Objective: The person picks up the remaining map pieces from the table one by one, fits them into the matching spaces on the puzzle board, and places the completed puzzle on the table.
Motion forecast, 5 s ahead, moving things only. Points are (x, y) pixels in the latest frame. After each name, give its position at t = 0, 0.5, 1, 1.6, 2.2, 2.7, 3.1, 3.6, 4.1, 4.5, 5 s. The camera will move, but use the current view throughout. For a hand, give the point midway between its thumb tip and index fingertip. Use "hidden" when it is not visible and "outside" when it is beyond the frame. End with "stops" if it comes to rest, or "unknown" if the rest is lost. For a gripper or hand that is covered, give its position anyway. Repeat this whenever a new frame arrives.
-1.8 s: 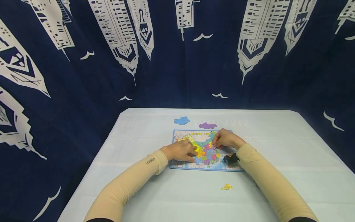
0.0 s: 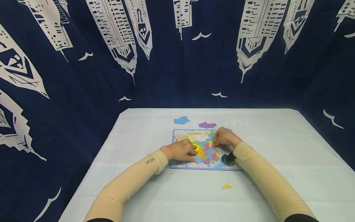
right hand: (217, 145) (217, 145) (218, 144) (222, 147) (223, 158) (228, 169) (231, 175) (232, 179) (233, 181) (233, 183) (233, 186)

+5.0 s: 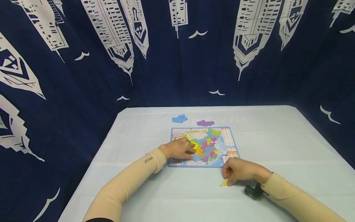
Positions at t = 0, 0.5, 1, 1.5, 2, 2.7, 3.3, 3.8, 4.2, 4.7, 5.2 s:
small yellow map piece: (225, 183) (225, 183) (225, 184) (224, 184) (223, 182) (220, 174) (216, 165) (213, 161) (210, 160) stops
right hand: (230, 183) (231, 184) (231, 184) (229, 183) (228, 180) (225, 172) (221, 163) (218, 159) (215, 158) stops

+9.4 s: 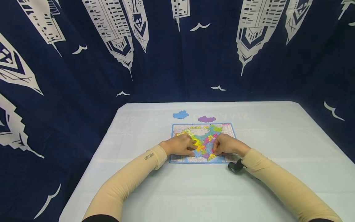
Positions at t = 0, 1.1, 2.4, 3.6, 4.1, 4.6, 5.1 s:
right hand: (218, 154) (216, 154) (219, 154) (247, 157) (259, 167) (264, 173) (263, 174)

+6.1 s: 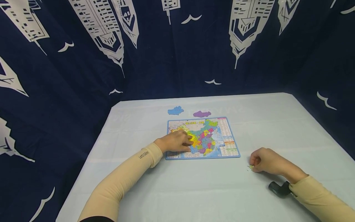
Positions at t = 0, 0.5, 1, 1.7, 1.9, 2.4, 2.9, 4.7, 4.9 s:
small green map piece: (252, 167) (251, 168) (247, 163) (228, 145) (225, 143) (219, 139) (214, 137) stops
right hand: (256, 169) (256, 170) (251, 164) (233, 146) (230, 143) (223, 139) (218, 137) (215, 138) (215, 138)

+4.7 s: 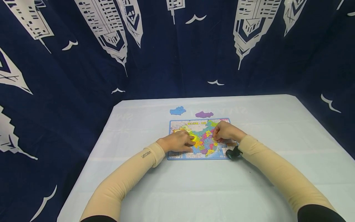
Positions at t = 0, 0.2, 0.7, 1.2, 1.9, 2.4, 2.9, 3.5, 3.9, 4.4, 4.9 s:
right hand: (218, 139) (218, 139) (218, 139) (217, 139) (217, 138) (217, 139) (217, 133) (218, 118) (216, 116) (216, 113) (216, 113)

